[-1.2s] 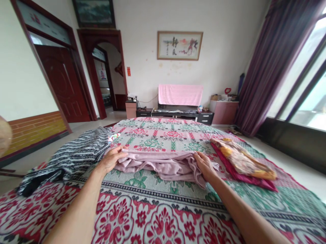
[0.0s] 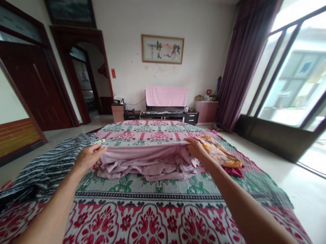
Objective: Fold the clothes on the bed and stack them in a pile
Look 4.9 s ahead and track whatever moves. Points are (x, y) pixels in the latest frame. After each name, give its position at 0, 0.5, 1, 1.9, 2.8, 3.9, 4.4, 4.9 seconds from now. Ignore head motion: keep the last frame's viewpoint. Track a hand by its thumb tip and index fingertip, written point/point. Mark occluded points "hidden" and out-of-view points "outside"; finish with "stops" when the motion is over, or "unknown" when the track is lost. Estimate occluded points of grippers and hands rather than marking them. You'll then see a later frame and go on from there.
light pink T-shirt: (149, 160) (146, 147) (150, 152) (150, 158) stops
left hand: (106, 149)/(103, 150) (87, 120)/(87, 119) (99, 132)/(97, 134) unknown
right hand: (188, 146)/(182, 143) (195, 122)/(190, 117) (197, 136)/(191, 134) (180, 161)/(181, 163) (185, 158)/(183, 158) (193, 153)/(188, 152) (169, 168)/(169, 164) (179, 157)/(174, 156)

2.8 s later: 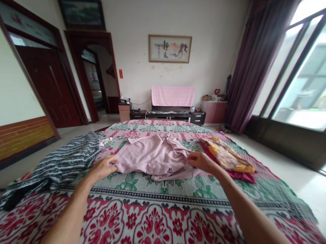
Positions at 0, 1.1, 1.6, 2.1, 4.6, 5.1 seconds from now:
light pink T-shirt: (154, 157) (156, 155) (155, 154) (154, 156) (165, 100) (157, 147)
left hand: (115, 167)/(118, 163) (115, 161)/(116, 158) (110, 161)/(110, 157) (110, 154)/(110, 151) (106, 88)/(108, 89) (115, 153)/(117, 154)
right hand: (191, 160)/(189, 160) (200, 155)/(194, 153) (174, 169)/(175, 165) (185, 158)/(180, 157) (210, 82)/(210, 74) (199, 159)/(193, 160)

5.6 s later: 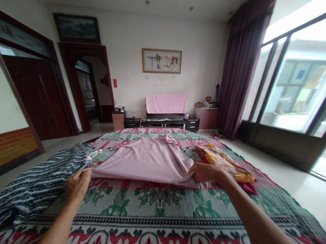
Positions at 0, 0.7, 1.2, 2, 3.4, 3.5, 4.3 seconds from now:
light pink T-shirt: (152, 163) (147, 170) (150, 170) stops
left hand: (86, 169)/(90, 173) (93, 174)/(93, 177) (95, 178)/(93, 182) (95, 177)/(92, 181) (110, 162)/(109, 162) (109, 162)/(109, 162) (107, 162)/(110, 155)
right hand: (198, 180)/(195, 183) (186, 182)/(192, 192) (189, 160)/(188, 160) (196, 160)/(194, 158) (191, 161)/(189, 161) stops

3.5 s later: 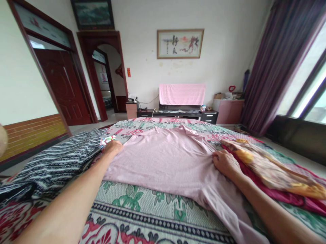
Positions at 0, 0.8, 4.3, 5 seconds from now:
left hand: (122, 149)/(121, 148) (119, 148)/(122, 142) (108, 164)/(110, 164) (108, 164)/(111, 165)

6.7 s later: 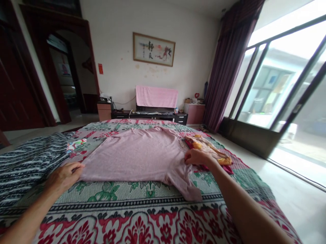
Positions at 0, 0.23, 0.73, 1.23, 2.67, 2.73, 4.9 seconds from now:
light pink T-shirt: (140, 156) (139, 156) (140, 156) (140, 154) (141, 143) (141, 143) (141, 156)
left hand: (81, 167)/(83, 168) (80, 167)/(83, 168) (81, 166)/(83, 166) (72, 179)/(81, 176) (80, 160)/(87, 155) (81, 161)/(88, 155) (86, 153)/(85, 155)
right hand: (189, 163)/(188, 163) (189, 166)/(190, 167) (194, 169)/(194, 169) (184, 190)/(176, 179) (180, 155)/(175, 153) (181, 156)/(176, 153) unknown

